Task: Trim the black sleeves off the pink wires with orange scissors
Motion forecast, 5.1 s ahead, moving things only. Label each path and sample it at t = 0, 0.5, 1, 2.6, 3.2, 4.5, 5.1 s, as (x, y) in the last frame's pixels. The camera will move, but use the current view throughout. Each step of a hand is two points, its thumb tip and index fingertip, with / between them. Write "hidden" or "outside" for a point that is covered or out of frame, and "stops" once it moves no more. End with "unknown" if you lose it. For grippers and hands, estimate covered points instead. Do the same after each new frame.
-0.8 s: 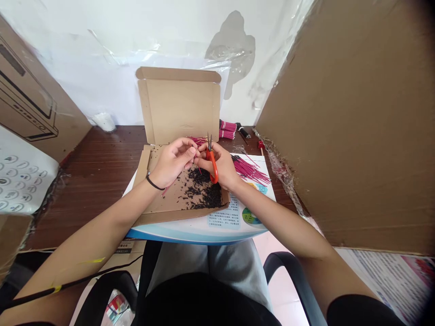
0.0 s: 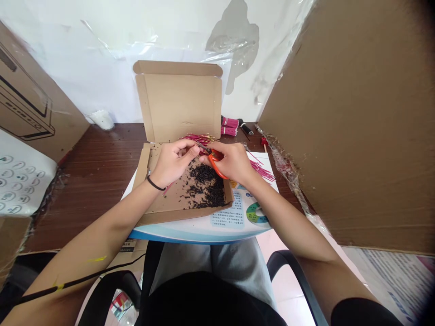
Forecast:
orange-handled scissors: (211, 158) (212, 158) (212, 153) (222, 154) (213, 153) stops
pink wire with black sleeve: (200, 149) (200, 150) (199, 163) hidden hidden hidden hidden
pink wire with black sleeve: hidden hidden hidden hidden (196, 164) (200, 164) (200, 152)
left hand: (203, 147)/(200, 150) (204, 149)/(201, 152) (201, 146)/(197, 147) (178, 174)/(177, 177) (197, 148)/(195, 151) (205, 151)/(201, 142) (202, 146)/(200, 146)
right hand: (196, 157)/(205, 154) (199, 157)/(208, 156) (192, 158)/(199, 157) (222, 152)/(222, 149) (194, 161)/(199, 153) (194, 163)/(204, 150) (196, 159)/(204, 150)

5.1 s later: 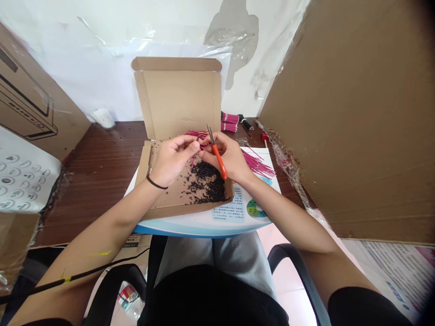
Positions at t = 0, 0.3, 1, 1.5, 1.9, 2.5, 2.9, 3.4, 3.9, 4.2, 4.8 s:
orange-handled scissors: (215, 149) (211, 153) (207, 156) (209, 162) (206, 155) (209, 159) (209, 152) (220, 143) (212, 151) (223, 139) (214, 153)
pink wire with black sleeve: (200, 148) (201, 146) (195, 146) (193, 157) (198, 147) (195, 151) (195, 145) (198, 152) (199, 154) (194, 148) (196, 150)
left hand: (202, 142)/(200, 142) (203, 143)/(199, 143) (198, 142)/(195, 149) (201, 156)/(192, 165) (195, 145)/(194, 145) (200, 149)/(194, 163) (201, 142)/(194, 151) (201, 152)/(198, 159) (199, 155)/(197, 164) (196, 148)/(194, 155) (196, 152)/(197, 155)
right hand: (196, 155)/(205, 146) (197, 153)/(204, 154) (192, 156)/(201, 156) (197, 164)/(196, 150) (191, 156)/(197, 152) (194, 164)/(195, 147) (196, 154)/(199, 141) (205, 143)/(205, 135) (208, 151)/(202, 146) (220, 136)/(215, 131) (210, 150)/(209, 147)

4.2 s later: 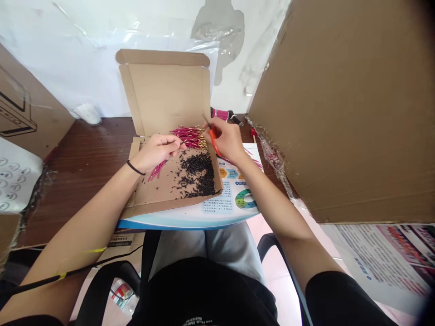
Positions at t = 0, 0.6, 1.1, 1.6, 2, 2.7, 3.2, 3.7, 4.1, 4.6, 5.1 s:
orange-handled scissors: (212, 134) (204, 148) (202, 152) (200, 156) (199, 157) (200, 156) (201, 157) (206, 139) stops
pink wire with black sleeve: (183, 143) (185, 145) (183, 149) (182, 153) (181, 152) (182, 151) (183, 152) (188, 145) (191, 145) (191, 146) (191, 149)
left hand: (186, 143)/(184, 151) (185, 148)/(186, 150) (184, 152)/(186, 155) (181, 154)/(184, 157) (181, 153)/(184, 157) (182, 152)/(185, 156) (184, 154)/(185, 158) (190, 148)/(186, 153) stops
right hand: (210, 132)/(204, 127) (200, 146)/(199, 143) (197, 149)/(199, 146) (193, 155)/(199, 151) (190, 158)/(199, 154) (194, 156)/(199, 150) (194, 157)/(202, 153) (188, 142)/(192, 138) (190, 142)/(193, 134) (190, 145)/(194, 136) (194, 148)/(196, 139)

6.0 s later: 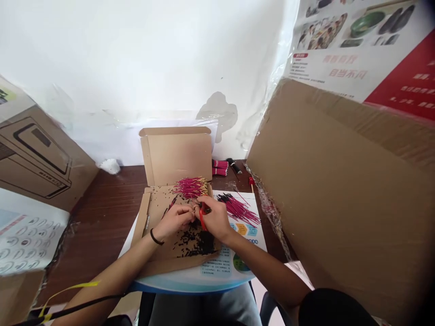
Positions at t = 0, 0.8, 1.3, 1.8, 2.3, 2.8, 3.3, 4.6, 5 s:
orange-handled scissors: (202, 211) (197, 210) (214, 197) (209, 195) (209, 195) (203, 207) (201, 211) (204, 205) (207, 202)
pink wire with black sleeve: (194, 211) (155, 201) (197, 179) hidden hidden hidden hidden hidden hidden
small bunch of pink wires with black sleeves: (171, 205) (171, 205) (171, 205) (171, 205) (173, 204) (177, 205) (191, 204) (196, 199) (195, 195)
left hand: (197, 219)/(192, 224) (158, 208)/(144, 221) (199, 176)/(193, 185) (162, 215)/(161, 218) (168, 208)/(169, 212) (180, 208)/(177, 211) (194, 203)/(190, 207) (196, 197)/(197, 202) (195, 196)/(197, 190)
right hand: (199, 206)/(195, 203) (198, 207)/(191, 203) (209, 191)/(207, 188) (204, 193)/(203, 189) (204, 194)/(203, 189) (196, 205)/(196, 199) (195, 209)/(193, 202) (200, 203)/(197, 199) (203, 200)/(202, 192)

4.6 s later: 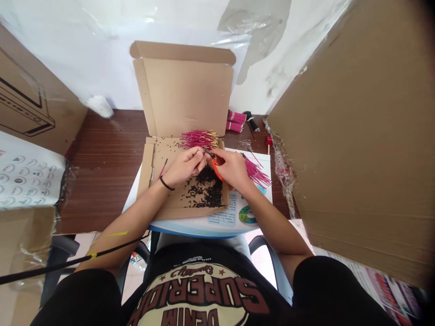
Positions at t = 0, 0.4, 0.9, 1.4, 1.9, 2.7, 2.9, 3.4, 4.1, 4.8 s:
orange-handled scissors: (213, 161) (217, 158) (219, 158) (228, 157) (230, 156) (230, 156) (230, 157) (230, 157) (215, 162) (213, 165)
left hand: (208, 150)/(208, 156) (206, 149)/(208, 143) (207, 151)/(206, 149) (208, 152)/(205, 150) (209, 154)/(206, 149) (211, 157)/(206, 147) (212, 157)/(207, 146) (211, 157)/(207, 145) (205, 149)/(202, 153) (206, 151)/(202, 156)
right hand: (209, 158)/(206, 154) (213, 156)/(212, 147) (213, 154)/(212, 147) (211, 152)/(211, 142) (211, 153)/(211, 144) (212, 154)/(212, 145) (212, 154)/(212, 145) (212, 154)/(212, 144) (206, 162)/(206, 157) (203, 163)/(207, 164)

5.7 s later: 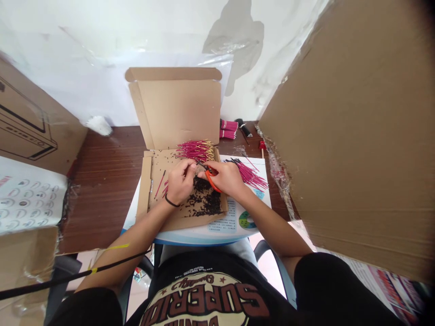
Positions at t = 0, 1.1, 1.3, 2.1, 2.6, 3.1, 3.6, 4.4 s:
left hand: (195, 164)/(197, 166) (197, 165)/(198, 169) (202, 175)/(196, 183) (199, 164)/(196, 172) (200, 164)/(195, 164) (197, 162)/(194, 168) (195, 162)/(193, 164) (201, 164)/(197, 164)
right hand: (196, 173)/(203, 171) (199, 174)/(203, 165) (200, 177)/(201, 164) (196, 175)/(201, 168) (199, 173)/(205, 161) (199, 174)/(202, 160) (199, 172)/(204, 159) (204, 170)/(207, 159)

